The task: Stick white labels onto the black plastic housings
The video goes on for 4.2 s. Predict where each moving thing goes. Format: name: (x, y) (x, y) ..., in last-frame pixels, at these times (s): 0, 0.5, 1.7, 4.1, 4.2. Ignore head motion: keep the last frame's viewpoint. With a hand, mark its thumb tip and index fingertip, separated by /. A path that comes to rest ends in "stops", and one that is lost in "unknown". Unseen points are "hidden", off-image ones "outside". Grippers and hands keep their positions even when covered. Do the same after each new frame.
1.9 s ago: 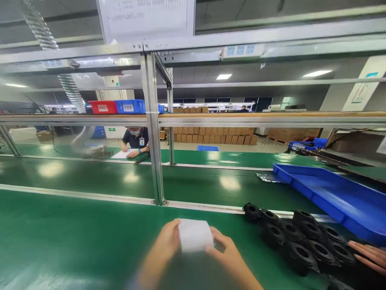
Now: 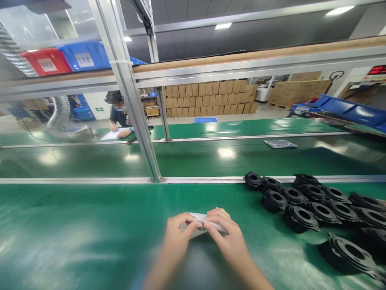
white label backing sheet: (199, 222) (201, 223) (199, 236) hidden (178, 215)
black plastic housing: (253, 180) (253, 180) (253, 180) (250, 180) (244, 181)
small white label: hidden hidden (212, 201) (253, 159) (250, 156)
right hand: (206, 223)/(205, 225) (208, 222)/(207, 227) (211, 223)/(213, 208) (243, 180)/(252, 162) (239, 180)/(252, 162)

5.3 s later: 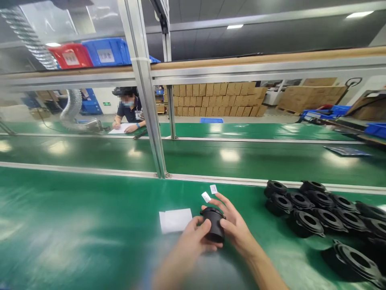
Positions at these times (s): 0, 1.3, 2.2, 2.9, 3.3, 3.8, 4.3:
black plastic housing: (213, 225) (202, 213) (205, 217) stops
small white label: (206, 197) (214, 219) (211, 224) (211, 226) stops
small white label: (213, 189) (215, 199) (217, 196) stops
left hand: (208, 219)/(212, 224) (199, 209)/(201, 207) (203, 215)/(198, 204) (203, 217)/(199, 203) stops
right hand: (224, 218)/(216, 194) (219, 213)/(217, 204) (214, 217)/(217, 201) (214, 219)/(219, 202) stops

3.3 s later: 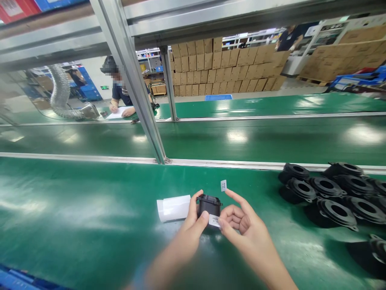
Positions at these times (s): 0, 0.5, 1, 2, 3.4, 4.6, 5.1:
black plastic housing: (209, 210) (209, 210) (209, 210) (202, 210) (216, 211) (201, 195) (201, 195)
black plastic housing: (370, 257) (370, 257) (370, 257) (370, 257) outside (236, 216) (229, 222)
small white label: (214, 221) (214, 221) (214, 221) (201, 218) (217, 221) hidden hidden
small white label: (224, 185) (224, 185) (224, 186) (219, 183) hidden (242, 193) (231, 185)
left hand: (206, 210)/(202, 192) (205, 210)/(201, 193) (207, 212)/(202, 193) (218, 226)/(201, 194) (208, 214)/(209, 190) (211, 214)/(217, 212) (214, 217)/(230, 228)
right hand: (218, 215)/(225, 191) (220, 216)/(226, 192) (219, 216)/(225, 192) (212, 225)/(218, 188) (376, 256)/outside (260, 215)/(246, 196) (238, 203)/(234, 190)

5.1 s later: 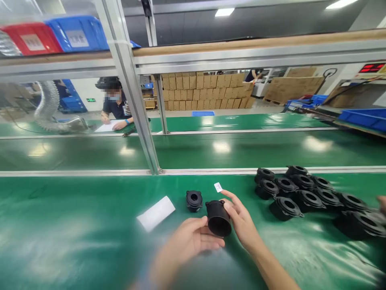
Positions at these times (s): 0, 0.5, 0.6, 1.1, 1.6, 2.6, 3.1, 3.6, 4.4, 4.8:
black plastic housing: (218, 218) (219, 226) (217, 227) (215, 226) (200, 209) (207, 218) (206, 216) stops
small white label: (218, 187) (217, 189) (217, 189) (218, 189) (222, 212) (215, 220) (211, 223) stops
left hand: (206, 216)/(219, 223) (210, 219)/(219, 226) (210, 219)/(219, 225) (211, 220)/(213, 209) (199, 208)/(194, 193) (206, 212)/(204, 205) (205, 214)/(199, 201) stops
right hand: (224, 201)/(220, 192) (221, 210)/(219, 194) (220, 211)/(218, 195) (221, 210)/(220, 195) (224, 209)/(225, 217) (218, 215)/(221, 225) (214, 219)/(219, 229) (214, 220)/(219, 230) (212, 220)/(219, 230) (215, 216)/(215, 220)

